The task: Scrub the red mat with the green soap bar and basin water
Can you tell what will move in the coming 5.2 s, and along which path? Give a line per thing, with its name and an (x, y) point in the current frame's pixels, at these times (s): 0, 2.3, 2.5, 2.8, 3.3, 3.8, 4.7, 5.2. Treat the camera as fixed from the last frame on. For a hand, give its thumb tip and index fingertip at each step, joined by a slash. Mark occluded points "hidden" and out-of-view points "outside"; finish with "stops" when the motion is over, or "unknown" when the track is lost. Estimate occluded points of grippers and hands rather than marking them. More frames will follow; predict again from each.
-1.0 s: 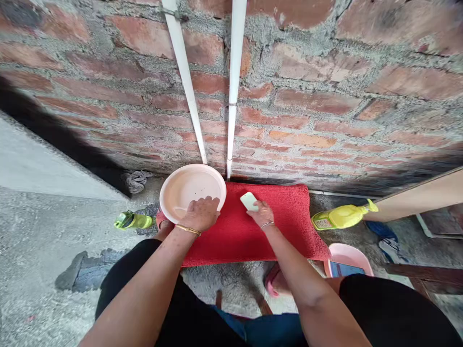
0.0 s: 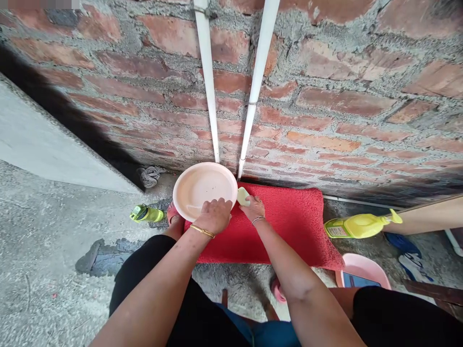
pale green soap bar: (244, 197) (278, 221) (235, 229) (236, 226) (322, 240) (262, 236) (268, 243) (271, 248)
right hand: (240, 207)/(244, 202) (273, 229)/(278, 228) (237, 241)/(239, 234) (238, 239)/(239, 230) (313, 243)/(322, 248) (257, 248)/(264, 244) unknown

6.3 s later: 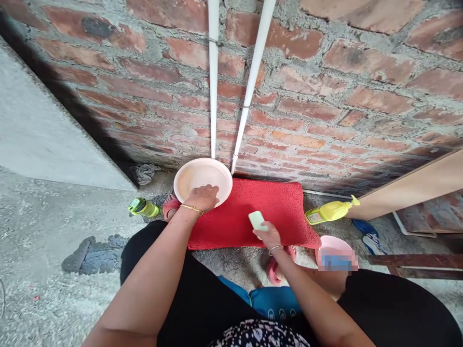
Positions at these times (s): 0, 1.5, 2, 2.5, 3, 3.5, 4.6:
pale green soap bar: hidden (261, 215) (210, 218) (267, 207) (297, 217) (236, 203) (239, 188)
left hand: (217, 200)/(217, 195) (203, 195)/(203, 190) (200, 199)/(200, 193) (212, 199)/(212, 195) (217, 200)/(216, 196) (217, 197)/(216, 193) (221, 198)/(222, 195)

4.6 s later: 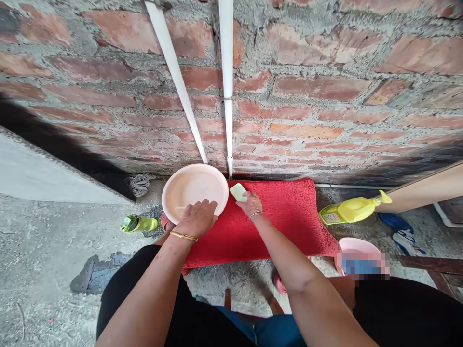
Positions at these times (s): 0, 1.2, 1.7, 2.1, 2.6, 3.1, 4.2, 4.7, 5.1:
pale green soap bar: (239, 193) (238, 212) (269, 201) (256, 207) (239, 216) (235, 210) hidden (268, 239) (269, 227)
left hand: (213, 216)/(215, 210) (209, 222)/(211, 214) (213, 220)/(215, 213) (217, 222)/(219, 215) (203, 224)/(205, 215) (206, 220)/(210, 213) (212, 234)/(214, 226) (221, 247)/(225, 241) (260, 232)/(249, 223)
right hand: (238, 203)/(242, 197) (242, 223)/(241, 214) (269, 211)/(273, 205) unknown

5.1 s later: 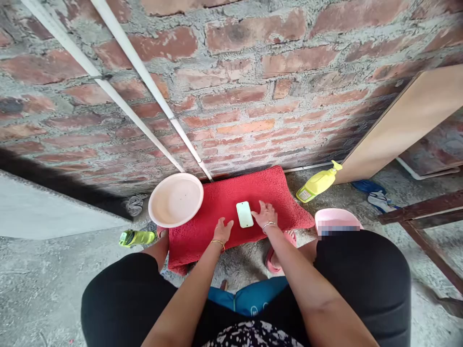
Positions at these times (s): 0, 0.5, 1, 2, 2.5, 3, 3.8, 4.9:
pale green soap bar: (245, 214) (245, 209) (224, 203) (258, 217) (223, 219) (211, 223) (200, 235) (225, 239)
left hand: (236, 220)/(228, 215) (254, 219)/(241, 203) (232, 210)/(221, 200) (261, 229)/(255, 214) (231, 226)/(221, 219) (220, 231)/(211, 223) (209, 238)/(199, 233) (232, 250)/(224, 238)
right hand: (254, 213)/(260, 202) (269, 225)/(266, 199) stops

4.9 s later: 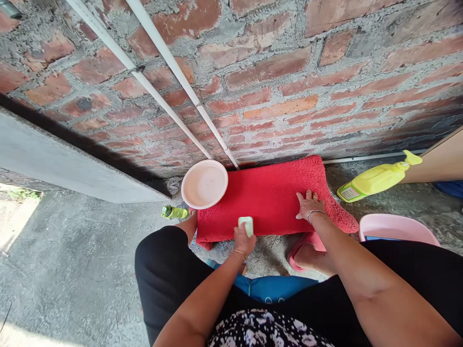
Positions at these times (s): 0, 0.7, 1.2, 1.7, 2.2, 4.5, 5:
pale green soap bar: (246, 227) (263, 216) (256, 207) (250, 199) (236, 187) (244, 175) (283, 168)
left hand: (252, 239)/(245, 225) (262, 223)/(253, 212) unknown

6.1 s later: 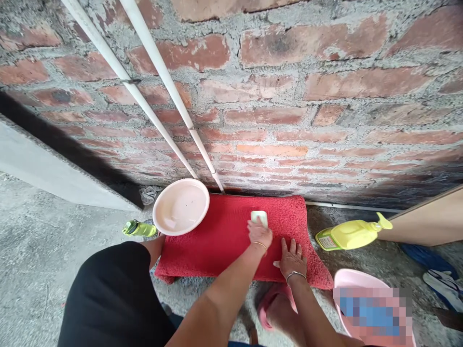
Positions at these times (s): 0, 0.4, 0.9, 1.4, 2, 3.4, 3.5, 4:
pale green soap bar: (259, 220) (239, 207) (295, 225) (282, 207) (274, 202) (220, 208) (228, 210) (232, 199)
left hand: (268, 232)/(260, 220) (247, 214)/(239, 207) (302, 238)/(296, 224) (287, 219)/(280, 208) (283, 212)/(275, 202) (227, 214)/(219, 207) (236, 216)/(227, 209) (239, 205)/(232, 199)

